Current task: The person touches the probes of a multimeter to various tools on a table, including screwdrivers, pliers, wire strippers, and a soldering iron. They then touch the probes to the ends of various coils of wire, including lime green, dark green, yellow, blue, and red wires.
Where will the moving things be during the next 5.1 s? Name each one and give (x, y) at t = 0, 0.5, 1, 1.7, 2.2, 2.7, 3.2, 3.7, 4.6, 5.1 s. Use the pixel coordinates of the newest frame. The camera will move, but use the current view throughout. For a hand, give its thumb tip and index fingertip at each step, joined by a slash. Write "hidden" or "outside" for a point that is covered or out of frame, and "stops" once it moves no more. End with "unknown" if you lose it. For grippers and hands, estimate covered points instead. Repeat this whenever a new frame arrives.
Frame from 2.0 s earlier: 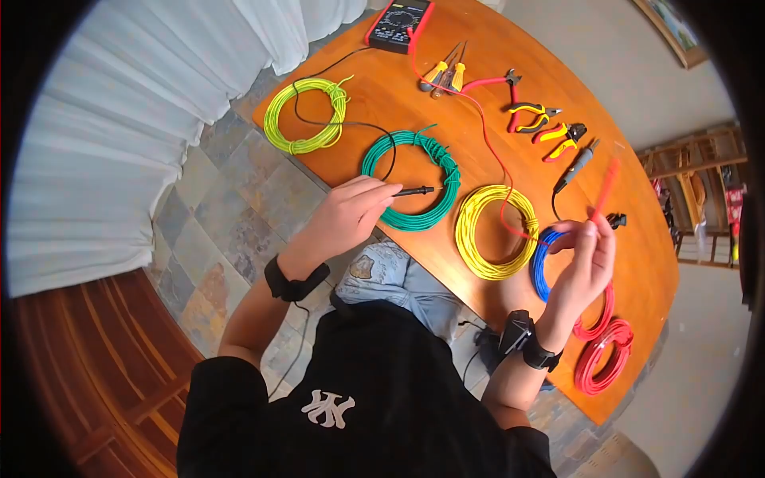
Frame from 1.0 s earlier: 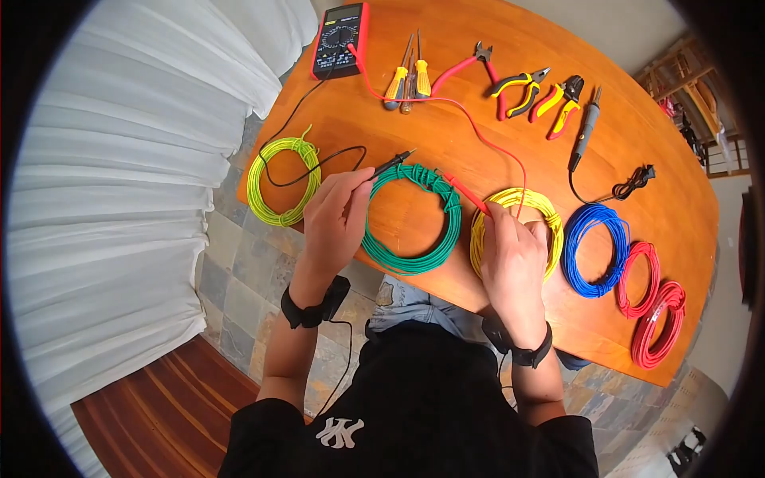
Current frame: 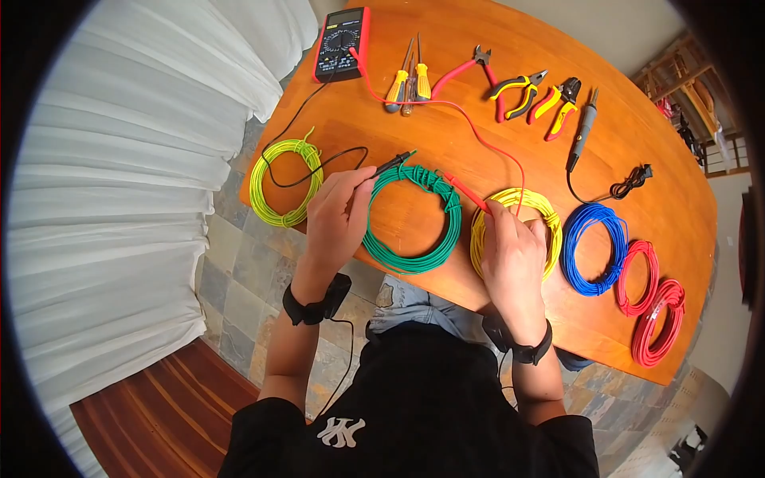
black test probe: (391, 164) (392, 164) (392, 164) (466, 240) (466, 221) (462, 227) (464, 227) (502, 251) (567, 297) (257, 146)
red test probe: (470, 195) (467, 193) (470, 195) (636, 229) (561, 248) (559, 248) (560, 247) (601, 278) (657, 327) (742, 248)
left hand: (368, 183)/(371, 171) (369, 185)/(371, 172) (369, 185)/(372, 172) (436, 257)/(441, 243) (441, 241)/(445, 226) stops
right hand: (488, 221)/(490, 207) (488, 221)/(492, 206) (489, 224)/(492, 206) (623, 264)/(626, 254) (569, 278)/(574, 268) stops

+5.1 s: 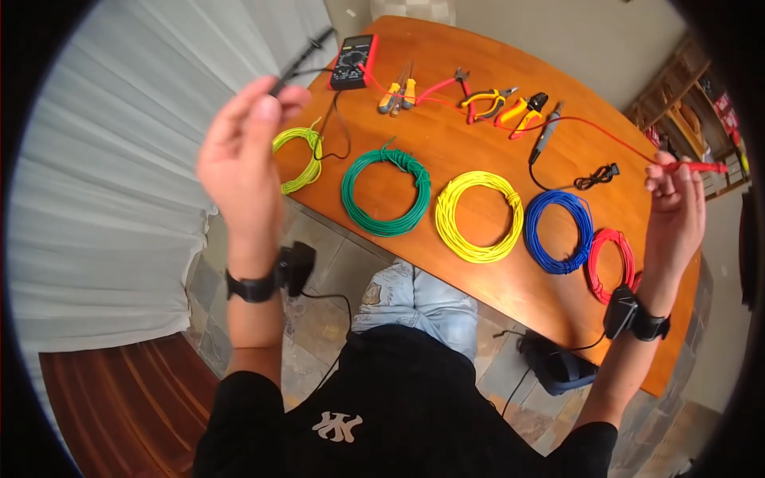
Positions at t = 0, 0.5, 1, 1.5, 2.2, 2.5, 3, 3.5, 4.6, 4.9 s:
black test probe: (301, 59) (525, 189) (567, 261) (568, 257) (567, 257) (568, 255) (570, 256) (571, 254) (629, 247) (628, 246)
red test probe: (696, 167) (685, 261) (585, 280) (583, 278) (584, 277) (585, 276) (585, 275) (599, 281) (587, 308) (588, 309)
left hand: (272, 103)/(275, 79) (457, 203)/(472, 171) (548, 270)/(556, 261) (549, 264)/(556, 256) (548, 263)/(556, 255) (548, 262)/(556, 255) (548, 264)/(557, 255) (551, 261)/(559, 251) (620, 248)/(623, 241) (619, 247)/(622, 239)
right hand: (688, 176)/(679, 161) (663, 280)/(666, 263) (572, 295)/(584, 282) (572, 295)/(585, 281) (572, 296)/(583, 281) (572, 296)/(584, 280) (573, 295)/(585, 280) (584, 297)/(592, 285) (573, 311)/(568, 309) (573, 312)/(568, 309)

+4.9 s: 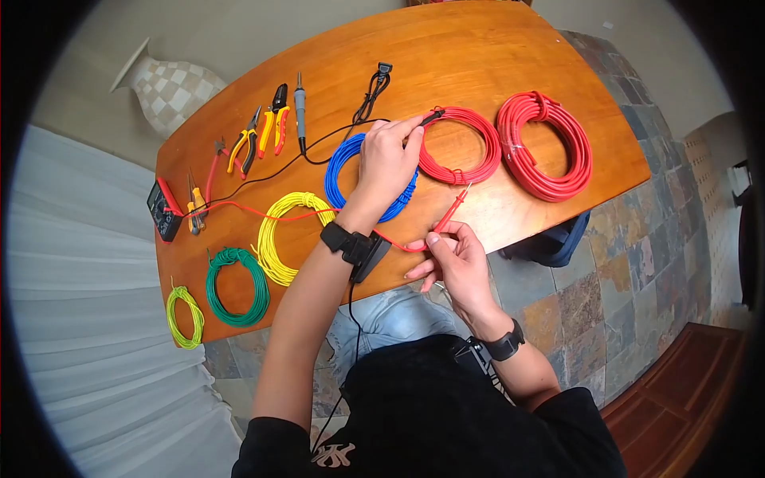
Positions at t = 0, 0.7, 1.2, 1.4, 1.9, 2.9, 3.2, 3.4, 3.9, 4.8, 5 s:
red and black multimeter: (164, 209) (164, 209) (164, 209) (164, 209) (164, 209) (140, 215) (103, 146) (144, 34) (434, 1) (445, 38) (445, 38)
black test probe: (432, 117) (432, 118) (431, 119) (423, 117) (136, 353) (175, 381) (151, 386) (139, 376) (166, 265) (484, 123) (511, 171)
red test probe: (451, 212) (448, 212) (448, 212) (446, 212) (132, 107) hidden hidden hidden hidden (612, 44) (581, 106)
left hand: (422, 129)/(420, 119) (423, 129)/(421, 118) (423, 129)/(421, 119) (414, 128)/(413, 117) (150, 382)/(140, 359) (186, 405)/(174, 393) (167, 414)/(152, 398) (153, 406)/(139, 386) (159, 320)/(152, 282) (459, 135)/(460, 119) (497, 181)/(500, 165)
right hand: (434, 232)/(433, 231) (432, 236)/(432, 233) (432, 235)/(431, 232) (435, 234)/(433, 226) (154, 149)/(152, 145) (146, 237)/(151, 210) (77, 162)/(90, 156) unknown

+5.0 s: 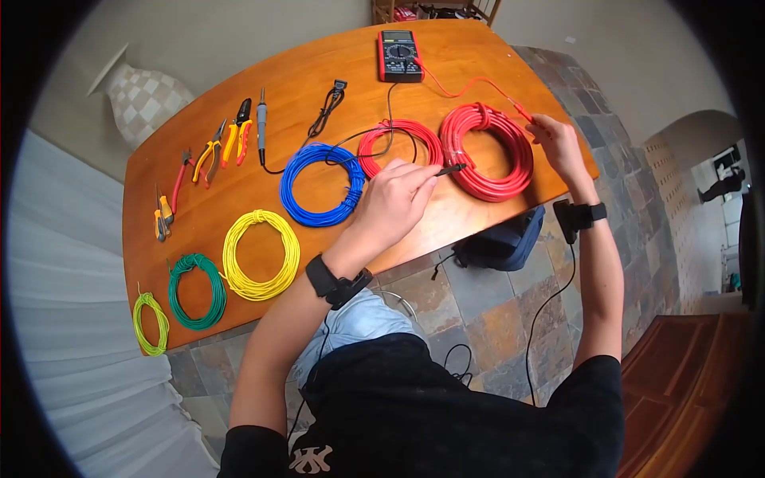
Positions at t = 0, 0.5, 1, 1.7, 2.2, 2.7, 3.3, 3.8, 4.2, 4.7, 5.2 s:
red and black multimeter: (400, 56) (400, 56) (400, 56) (400, 56) (392, 27) hidden (107, 239) (122, 249) stops
black test probe: (448, 171) (465, 173) (464, 174) (326, 157) (237, 199) (71, 317) (91, 437) (80, 405) (72, 393) (83, 356) (88, 348)
red test probe: (522, 112) (518, 124) (516, 123) hidden hidden hidden (116, 206) (88, 222) (53, 247) (132, 222) (128, 224)
left hand: (435, 180)/(437, 166) (448, 187)/(453, 172) (447, 186)/(452, 173) (298, 198)/(307, 172) (237, 232)/(244, 214) (93, 342)/(84, 328) (106, 453)/(100, 444) (93, 423)/(88, 414) (83, 408)/(78, 400) (94, 378)/(88, 367) (98, 371)/(93, 360)
right hand: (532, 123)/(531, 117) (530, 133)/(530, 128) (526, 132)/(526, 128) (408, 32)/(425, 33) (383, 35)/(402, 36) unknown

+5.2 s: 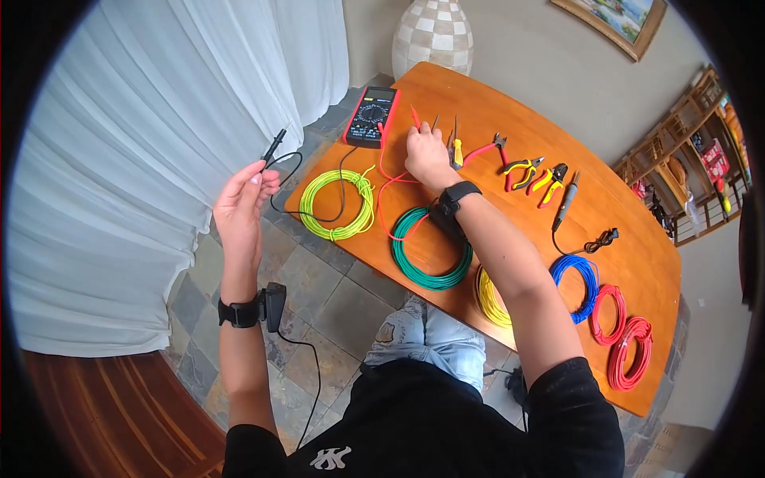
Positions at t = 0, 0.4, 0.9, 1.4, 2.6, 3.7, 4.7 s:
black test probe: (274, 147) (282, 153) (285, 161) (298, 164) (324, 182) (333, 199) (329, 205)
red test probe: (416, 118) (457, 125) (453, 119) (458, 123) (520, 127) (574, 163) (614, 173)
yellow-handled screwdriver: (436, 151) (436, 151) (409, 144) stops
yellow and red wire stripper: (549, 180) (549, 180) (549, 180) (549, 180) (549, 180) (557, 187) (562, 191)
left hand: (254, 177)/(260, 161) (261, 183)/(267, 167) (265, 190)/(272, 176) (277, 191)/(285, 178) (305, 206)/(313, 195) (312, 223)/(320, 212) (312, 227)/(318, 215)
right hand: (417, 151)/(417, 137) (445, 155)/(451, 143) (433, 140)/(437, 139) (448, 152)/(451, 140) (510, 167)/(509, 136) (552, 187)/(561, 173) (609, 181)/(603, 170)

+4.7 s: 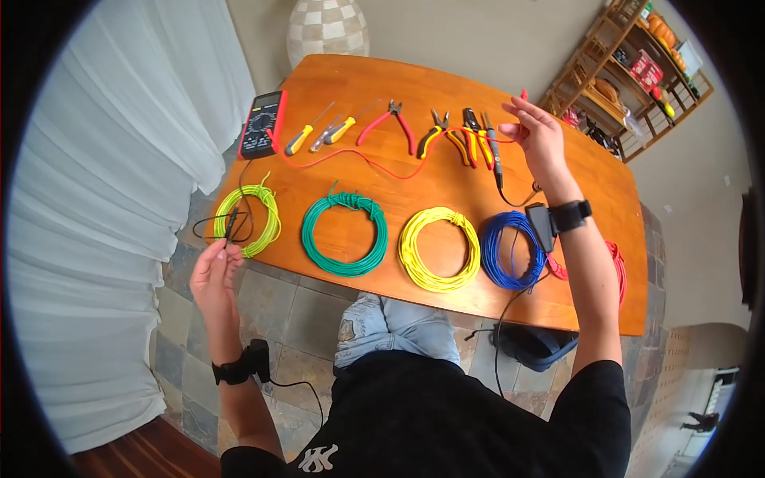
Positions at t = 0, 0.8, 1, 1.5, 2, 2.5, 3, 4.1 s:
black test probe: (229, 226) (221, 237) (224, 238) (236, 239) (241, 242) (240, 242) (250, 237) (238, 248)
red test probe: (522, 100) (514, 88) (522, 114) (537, 195) (539, 288) (534, 241) (579, 253) (551, 154)
gray soldering iron: (494, 151) (494, 151) (494, 151) (494, 151) (494, 151) (494, 151) (494, 151) (508, 144)
blue wire coil: (513, 250) (513, 250) (513, 250) (513, 250) (530, 290) (513, 260) (506, 260) (506, 260)
left hand: (221, 252)/(223, 238) (214, 263)/(216, 248) (215, 262)/(215, 247) (228, 264)/(229, 248) (231, 268)/(233, 254) (231, 267)/(232, 252) (238, 263)/(242, 249) (229, 276)/(231, 262)
right hand: (518, 110)/(509, 101) (509, 105)/(501, 98) (550, 109)/(539, 102) (515, 82)/(504, 62) (506, 311)/(527, 270) (508, 267)/(528, 226) (553, 269)/(575, 235) (521, 175)/(536, 161)

